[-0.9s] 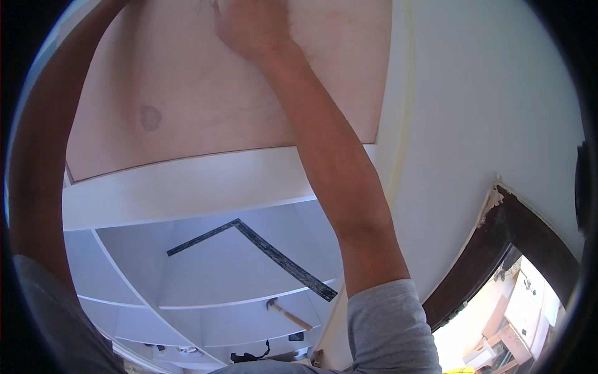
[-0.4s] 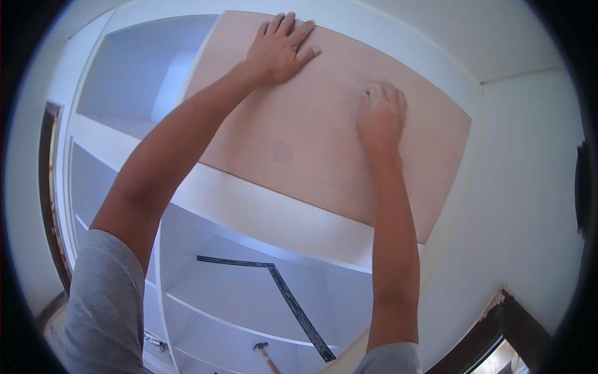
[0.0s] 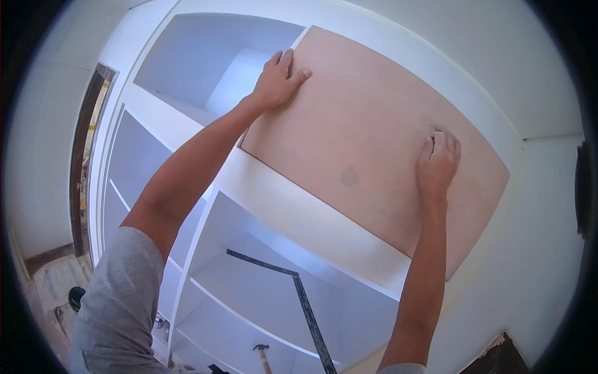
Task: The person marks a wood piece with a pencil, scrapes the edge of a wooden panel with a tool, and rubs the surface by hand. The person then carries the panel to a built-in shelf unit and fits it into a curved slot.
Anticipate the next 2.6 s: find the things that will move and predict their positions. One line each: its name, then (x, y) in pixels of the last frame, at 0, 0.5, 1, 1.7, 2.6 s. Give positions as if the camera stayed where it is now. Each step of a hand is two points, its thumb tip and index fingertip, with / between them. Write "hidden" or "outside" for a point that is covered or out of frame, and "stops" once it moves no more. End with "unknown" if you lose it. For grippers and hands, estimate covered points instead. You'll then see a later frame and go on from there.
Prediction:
pinkish plywood panel: (378, 140) (370, 139) (376, 142) (380, 156) (391, 157)
left hand: (309, 69)/(286, 48) (310, 62)/(290, 42) (312, 54)/(301, 44) (328, 63)/(325, 28) (360, 68)/(346, 54)
right hand: (428, 137)/(432, 131) (429, 134)/(433, 129) (439, 132)/(443, 125) (416, 137)/(423, 128) (430, 135)/(437, 129)

